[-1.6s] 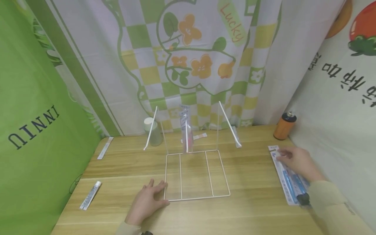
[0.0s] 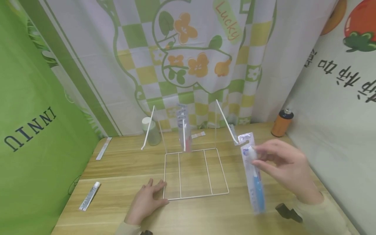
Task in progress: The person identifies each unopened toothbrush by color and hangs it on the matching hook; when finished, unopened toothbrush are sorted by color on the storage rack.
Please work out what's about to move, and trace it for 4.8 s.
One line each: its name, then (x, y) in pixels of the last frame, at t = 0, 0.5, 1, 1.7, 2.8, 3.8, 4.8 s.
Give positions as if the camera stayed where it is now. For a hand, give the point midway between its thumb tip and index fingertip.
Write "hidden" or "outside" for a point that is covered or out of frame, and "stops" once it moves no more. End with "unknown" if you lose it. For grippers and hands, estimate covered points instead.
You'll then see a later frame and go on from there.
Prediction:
packaged blue toothbrush: (252, 173) (245, 173) (237, 166) (226, 141) (218, 123) (216, 121) (216, 120)
right hand: (257, 157) (250, 159) (241, 153) (230, 133) (222, 114) (222, 113) (254, 132)

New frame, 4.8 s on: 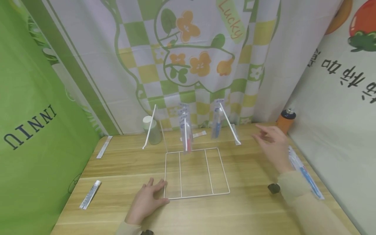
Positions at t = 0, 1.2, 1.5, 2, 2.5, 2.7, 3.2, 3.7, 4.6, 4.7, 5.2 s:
packaged blue toothbrush: hidden (293, 175) (293, 175) (293, 174) (292, 173) (292, 172) (287, 170) (276, 163) (258, 174) (255, 176) (245, 173)
right hand: (256, 132) (284, 153) (286, 156) (286, 156) (285, 153) (285, 152) (283, 148) (273, 142) (261, 158) (258, 160) (247, 159)

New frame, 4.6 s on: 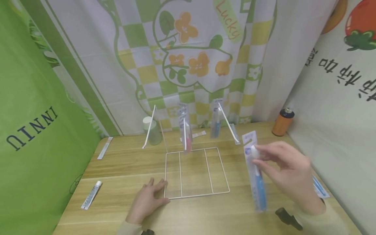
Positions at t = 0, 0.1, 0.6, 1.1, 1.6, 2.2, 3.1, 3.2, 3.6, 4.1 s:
packaged blue toothbrush: (255, 171) (252, 173) (242, 170) (236, 162) (229, 145) (222, 134) (220, 129) stops
right hand: (258, 156) (255, 158) (245, 157) (239, 150) (231, 136) (226, 125) (223, 119) stops

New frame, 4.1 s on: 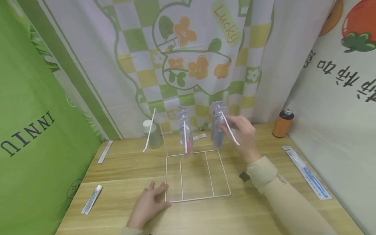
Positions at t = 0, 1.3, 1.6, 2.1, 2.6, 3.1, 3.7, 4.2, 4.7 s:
packaged blue toothbrush: (306, 172) (306, 172) (306, 172) (306, 172) (306, 173) (305, 172) (307, 171) (305, 168) (299, 162)
right hand: (224, 122) (279, 134) (287, 139) (292, 145) (293, 150) (292, 152) (294, 151) (294, 149) (291, 140)

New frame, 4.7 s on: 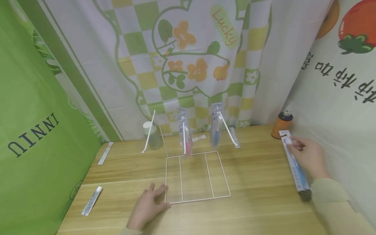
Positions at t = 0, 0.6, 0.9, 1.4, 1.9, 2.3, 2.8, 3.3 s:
packaged blue toothbrush: (294, 161) (276, 150) (270, 150) (263, 162) (245, 171) (238, 165) (226, 147) (220, 135)
right hand: (290, 141) (275, 132) (269, 133) (264, 149) (247, 159) (240, 154) (229, 137) (225, 128)

